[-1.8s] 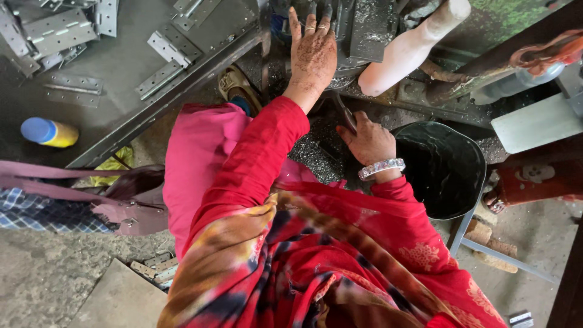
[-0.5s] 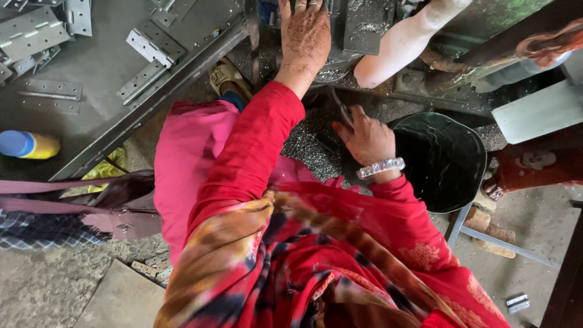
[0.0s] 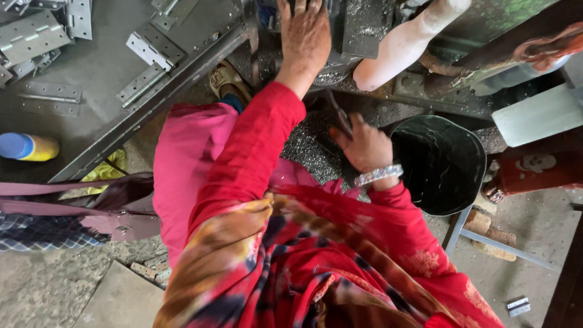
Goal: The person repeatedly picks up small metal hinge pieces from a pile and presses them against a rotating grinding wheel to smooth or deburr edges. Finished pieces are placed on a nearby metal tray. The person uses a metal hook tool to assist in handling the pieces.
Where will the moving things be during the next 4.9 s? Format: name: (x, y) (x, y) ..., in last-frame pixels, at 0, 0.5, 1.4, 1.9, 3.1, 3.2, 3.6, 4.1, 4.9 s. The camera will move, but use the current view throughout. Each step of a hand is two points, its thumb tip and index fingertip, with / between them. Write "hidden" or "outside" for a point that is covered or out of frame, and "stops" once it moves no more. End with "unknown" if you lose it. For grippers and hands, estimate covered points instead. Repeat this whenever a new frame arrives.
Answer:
bent metal lever handle: (341, 113) (335, 122) (352, 88) (342, 98) (339, 112) (334, 120) (339, 117) (338, 120) (339, 114)
right hand: (333, 134)/(353, 126) (332, 138)/(349, 133) (344, 96)/(357, 90) (341, 101)/(357, 94) (333, 127)/(350, 121) (332, 133)/(346, 128) (334, 133)/(349, 125) stops

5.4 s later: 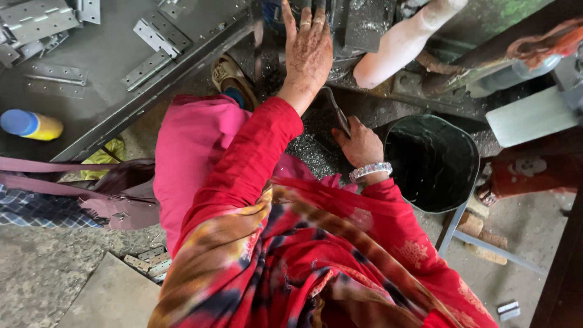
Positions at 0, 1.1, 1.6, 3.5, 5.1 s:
bent metal lever handle: (339, 115) (342, 107) (343, 104) (337, 119) (331, 88)
steel butt hinge: (161, 35) (161, 35) (161, 35) (161, 35) (136, 22)
left hand: (324, 38)/(322, 17) (326, 32)/(321, 15) (326, 36)/(320, 17) (328, 14)/outside (141, 12)/(131, 7)
right hand: (333, 129)/(350, 123) (335, 123)/(352, 118) (335, 119)/(353, 108) (332, 135)/(347, 133) (334, 95)/(345, 83)

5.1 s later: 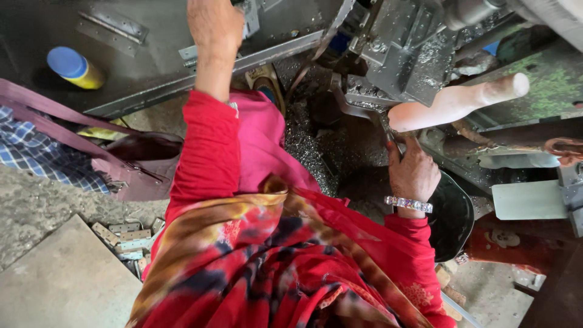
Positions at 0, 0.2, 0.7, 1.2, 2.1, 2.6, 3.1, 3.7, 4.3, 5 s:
bent metal lever handle: (389, 135) (389, 135) (399, 137) (402, 141) (395, 144) (383, 149) (374, 156) (382, 151) (381, 152) (386, 150)
steel butt hinge: (244, 18) (259, 14) (410, 57) (408, 49) hidden hidden hidden hidden hidden hidden
left hand: (233, 4)/outside (246, 11)/outside (393, 79)/(420, 73) (379, 78)/(391, 69) (396, 80)/(396, 63) (394, 84)/(393, 68) (392, 84)/(391, 70) (398, 75)/(395, 63) (396, 77)/(392, 65) (398, 77)/(398, 62)
right hand: (390, 142)/(403, 134) (392, 144)/(404, 134) (399, 146)/(413, 142) (398, 150)/(411, 150) (383, 157)/(404, 147) (376, 163)/(391, 163) (366, 170)/(378, 171) (374, 162)/(388, 164) (373, 164)/(388, 165) (378, 162)/(393, 163)

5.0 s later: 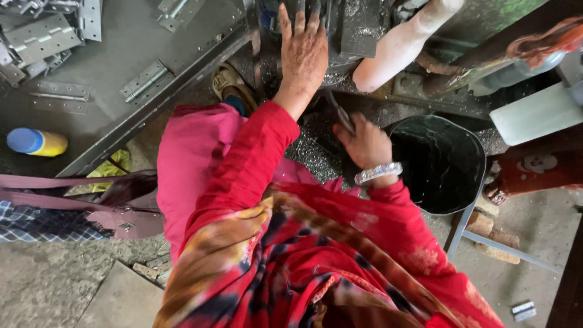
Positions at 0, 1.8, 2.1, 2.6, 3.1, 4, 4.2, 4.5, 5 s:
bent metal lever handle: (341, 113) (336, 120) (339, 102) (343, 102) (341, 99) (340, 109) (340, 115) (337, 121) (337, 119)
steel butt hinge: hidden hidden (294, 15) (317, 12) hidden hidden hidden hidden hidden
left hand: (321, 35)/(317, 20) (321, 14)/outside (323, 60)/(312, 38) (338, 23)/outside (321, 48)/(315, 32) (320, 41)/(315, 25) (321, 38)/(315, 24) (320, 39)/(314, 24) (320, 32)/(314, 17)
right hand: (336, 128)/(354, 123) (332, 134)/(348, 128) (335, 110)/(346, 99) (338, 108)/(351, 99) (338, 109)/(351, 100) (334, 127)/(353, 122) (335, 129)/(352, 124) (333, 137)/(349, 132) (335, 132)/(351, 131)

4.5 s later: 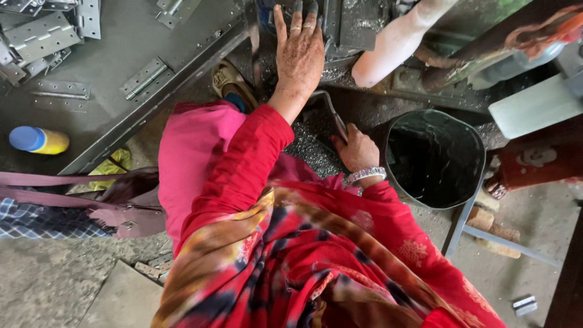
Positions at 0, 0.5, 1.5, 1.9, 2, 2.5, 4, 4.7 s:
bent metal lever handle: (336, 118) (337, 117) (339, 113) (340, 108) (340, 108) (341, 109) (342, 108) (342, 117)
right hand: (332, 135)/(348, 130) (335, 130)/(351, 128) (334, 128)/(352, 123) (333, 122)/(352, 117) (333, 122)/(352, 118) (335, 123)/(353, 119) (335, 124)/(353, 122) (336, 131)/(354, 128)

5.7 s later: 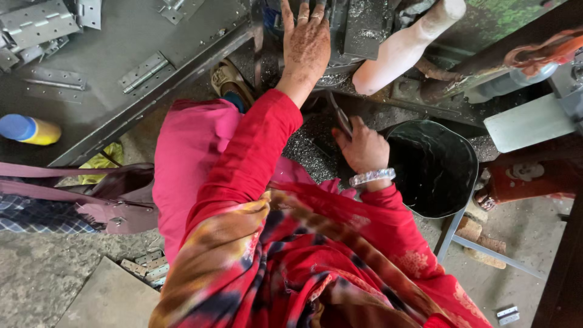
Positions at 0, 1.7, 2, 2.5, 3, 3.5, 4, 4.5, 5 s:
bent metal lever handle: (340, 115) (337, 123) (333, 120) (331, 97) (334, 94) (337, 94) (339, 97) stops
steel butt hinge: (181, 6) (181, 6) (181, 6) outside outside outside (184, 11) stops
right hand: (334, 131)/(354, 127) (332, 138)/(347, 136) (331, 138)/(346, 131) (346, 87)/(353, 85) (357, 78)/(356, 81) (358, 79)/(358, 82) (359, 86)/(362, 89) stops

